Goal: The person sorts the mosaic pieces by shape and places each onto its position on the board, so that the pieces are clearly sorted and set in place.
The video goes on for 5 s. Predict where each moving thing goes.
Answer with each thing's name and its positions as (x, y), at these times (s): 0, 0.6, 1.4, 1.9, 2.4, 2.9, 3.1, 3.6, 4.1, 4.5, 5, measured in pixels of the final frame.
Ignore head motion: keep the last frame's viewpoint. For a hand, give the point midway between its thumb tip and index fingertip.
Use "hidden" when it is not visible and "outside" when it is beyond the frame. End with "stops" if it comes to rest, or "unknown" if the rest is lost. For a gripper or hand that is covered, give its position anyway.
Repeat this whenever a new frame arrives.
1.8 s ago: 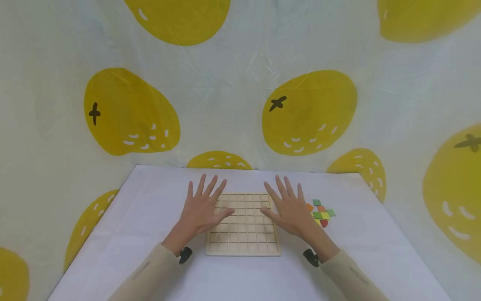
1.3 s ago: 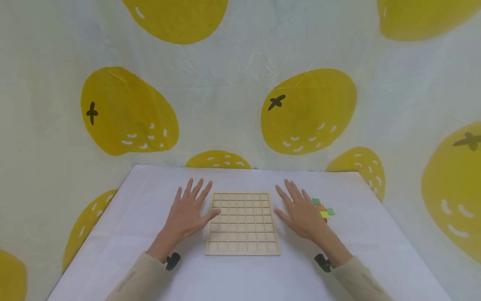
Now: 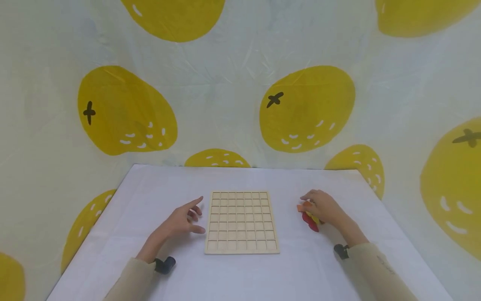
orange square tile: (300, 208) (300, 208) (299, 209) (299, 209) (298, 208) (294, 204) (290, 202) (278, 199) (269, 199) (261, 199) (251, 199)
left hand: (208, 215) (212, 224) (213, 228) stops
right hand: (305, 205) (305, 210) (303, 211) (304, 212) (302, 210) (298, 205) (295, 203) (283, 202) (274, 202) (265, 201) (255, 201)

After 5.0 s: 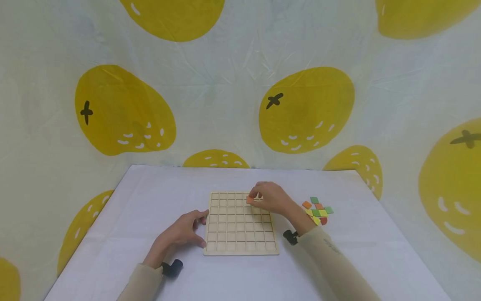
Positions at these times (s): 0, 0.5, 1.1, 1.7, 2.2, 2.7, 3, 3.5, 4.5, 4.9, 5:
orange square tile: (250, 200) (237, 200) (224, 203) (215, 207) stops
right hand: (254, 202) (240, 202) (228, 205) (219, 209) stops

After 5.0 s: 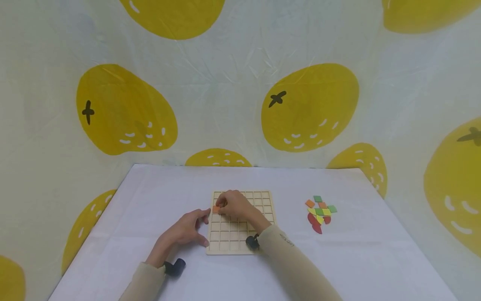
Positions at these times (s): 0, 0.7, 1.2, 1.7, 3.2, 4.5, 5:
right hand: (222, 210) (240, 201) (261, 197) (281, 199) (316, 204) stops

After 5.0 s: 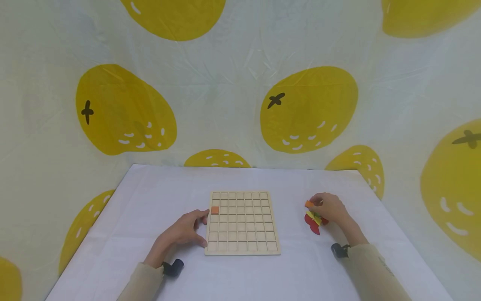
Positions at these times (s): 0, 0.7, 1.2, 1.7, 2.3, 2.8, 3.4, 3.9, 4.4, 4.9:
orange square tile: (308, 204) (306, 203) (298, 200) (289, 200) (280, 201) (273, 200) (264, 200) (257, 202) (248, 204) (240, 206)
right hand: (315, 208) (311, 205) (304, 203) (295, 202) (286, 202) (279, 202) (269, 203) (262, 204) (253, 206) (245, 207)

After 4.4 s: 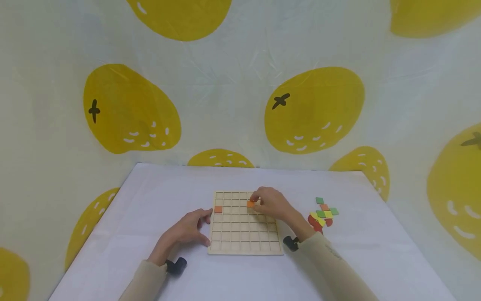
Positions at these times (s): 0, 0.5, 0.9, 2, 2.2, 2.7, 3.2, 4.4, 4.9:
orange square tile: (251, 204) (243, 206) (236, 207) (231, 209) stops
right hand: (256, 207) (248, 207) (240, 209) (236, 211) (236, 210) (234, 211) stops

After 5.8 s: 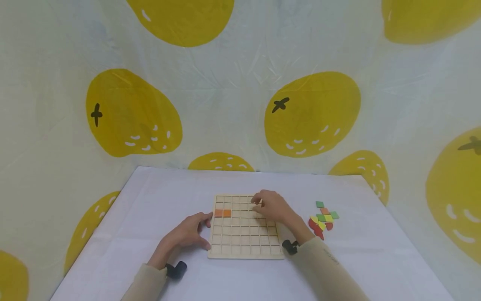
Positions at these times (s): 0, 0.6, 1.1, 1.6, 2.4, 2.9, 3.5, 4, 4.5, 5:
right hand: (257, 208) (275, 205) (288, 201) (301, 199) (323, 202) (326, 208) stops

